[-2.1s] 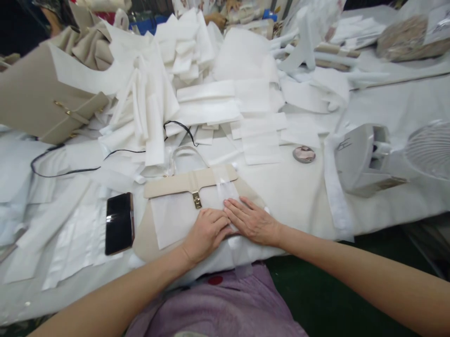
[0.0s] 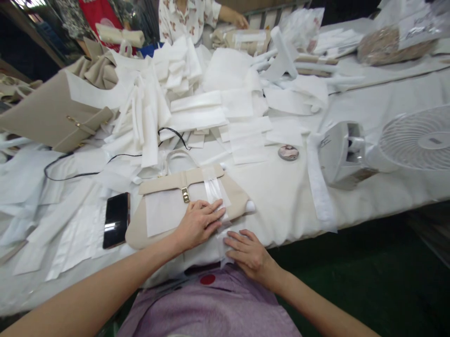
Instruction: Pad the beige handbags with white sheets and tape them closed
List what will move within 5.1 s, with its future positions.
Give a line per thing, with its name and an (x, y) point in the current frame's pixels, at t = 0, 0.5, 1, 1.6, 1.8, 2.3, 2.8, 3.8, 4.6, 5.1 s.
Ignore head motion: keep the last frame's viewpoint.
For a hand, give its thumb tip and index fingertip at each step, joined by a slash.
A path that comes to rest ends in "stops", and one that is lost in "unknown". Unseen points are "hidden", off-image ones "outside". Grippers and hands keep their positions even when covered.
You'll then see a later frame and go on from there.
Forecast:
left hand: (221, 222)/(226, 209) (216, 223)/(226, 213) (215, 223)/(227, 213) (215, 223)/(221, 217) (214, 223)/(220, 219) (213, 203)/(216, 200) (215, 211)/(221, 207) (221, 223)/(224, 209) (218, 224)/(223, 209) (218, 228)/(225, 213)
right hand: (235, 252)/(226, 253) (231, 245)/(224, 245) (230, 241)/(224, 243) (220, 203)/(213, 207) (219, 198)/(214, 202) (218, 195)/(214, 199) (217, 194)/(217, 199) (222, 206)/(208, 201) (250, 187)/(246, 179) (381, 152)/(378, 160)

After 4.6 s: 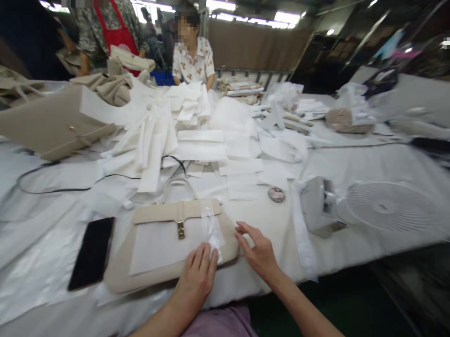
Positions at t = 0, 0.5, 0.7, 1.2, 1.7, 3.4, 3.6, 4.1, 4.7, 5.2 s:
clear plastic wrapping strip: (212, 233) (212, 236) (212, 235) (212, 235) (212, 236) (212, 233) (209, 228) (205, 219) (208, 229) (208, 229)
piece of clear tape: hidden hidden hidden (348, 228) (347, 240) (208, 228) (206, 220) (204, 222) hidden hidden
left hand: (209, 266)/(216, 250) (208, 271)/(217, 254) (208, 270)/(218, 255) (209, 270)/(220, 254) (209, 269)/(220, 255) (209, 264)/(213, 247) (209, 263)/(212, 248) (207, 263)/(211, 247) (150, 240)/(143, 211) (156, 249)/(154, 223)
right hand: (245, 232)/(241, 223) (345, 212)/(343, 218) (341, 208)/(338, 215) (351, 227)/(357, 230) (337, 238)/(335, 243) (206, 224)/(208, 212) (203, 209)/(209, 203) (201, 227)/(206, 231) (200, 230)/(205, 233) (160, 179)/(164, 177)

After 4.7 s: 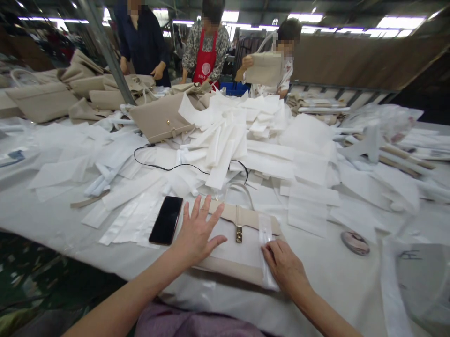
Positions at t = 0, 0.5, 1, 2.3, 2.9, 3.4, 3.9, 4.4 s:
clear plastic wrapping strip: hidden (226, 188) (223, 187) (220, 168) (216, 227) (214, 228) stops
left hand: (221, 237)/(223, 209) (221, 247)/(223, 223) (225, 245)/(220, 220) (222, 244)/(221, 220) (216, 247)/(214, 224) (211, 282)/(223, 250) (207, 276)/(221, 253) (207, 269)/(220, 247)
right hand: (265, 248)/(267, 254) (230, 183)/(233, 183) (223, 178)/(224, 180) (222, 145)/(222, 146) (225, 263)/(215, 252) (218, 281)/(203, 270) (217, 212)/(209, 202) (217, 199)/(217, 203)

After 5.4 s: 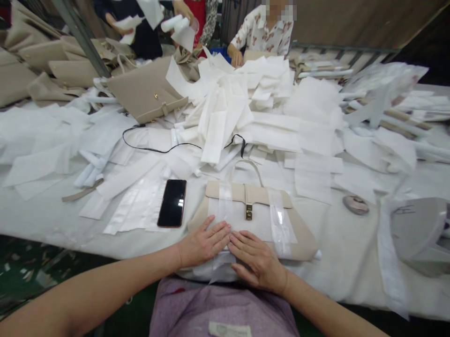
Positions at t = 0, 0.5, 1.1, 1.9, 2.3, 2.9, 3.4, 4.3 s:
clear plastic wrapping strip: (224, 209) (224, 211) (224, 213) (225, 219) (225, 218) (224, 216) (226, 210) (225, 209)
left hand: (219, 245)/(230, 236) (223, 257)/(232, 238) (223, 251)/(231, 241) (219, 249)/(232, 242) (219, 250)/(231, 242) (219, 253)/(225, 253) (220, 228)/(224, 222) (228, 251)/(235, 234)
right hand: (236, 255)/(228, 245) (230, 252)/(231, 249) (227, 277)/(218, 273) (234, 282)/(220, 280) (237, 285)/(221, 284) (238, 242)/(221, 243) (228, 221)/(225, 224) (227, 214)/(227, 216)

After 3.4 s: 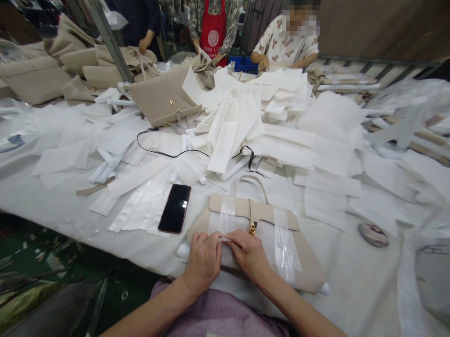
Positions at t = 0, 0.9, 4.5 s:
left hand: (218, 243)/(223, 238) (224, 269)/(233, 251) (224, 268)/(232, 253)
right hand: (227, 238)/(223, 239) (227, 229)/(226, 231) unknown

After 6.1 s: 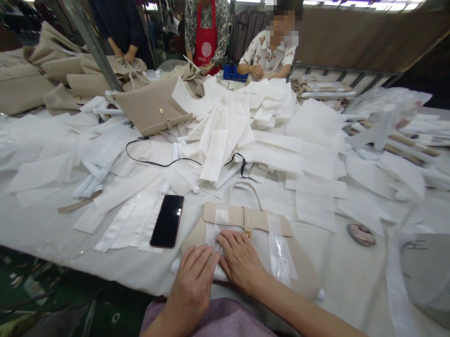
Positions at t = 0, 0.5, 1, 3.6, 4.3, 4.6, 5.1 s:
clear plastic wrapping strip: (280, 253) (280, 253) (280, 253) hidden (286, 258) (290, 263) (294, 263)
folded white foam sheet: hidden hidden hidden (199, 224) (247, 256) (244, 253) (247, 247)
left hand: (207, 271)/(220, 255) (203, 261)/(210, 244) (181, 276)/(179, 246) (177, 227)/(182, 213) (237, 269)/(255, 239) (243, 268)/(265, 251) (254, 269)/(262, 255)
right hand: (218, 254)/(217, 239) (222, 254)/(217, 241) (345, 275)/(327, 263) (302, 270)/(301, 253) (291, 250)/(291, 248) (297, 250)/(295, 252) (299, 252)/(306, 266)

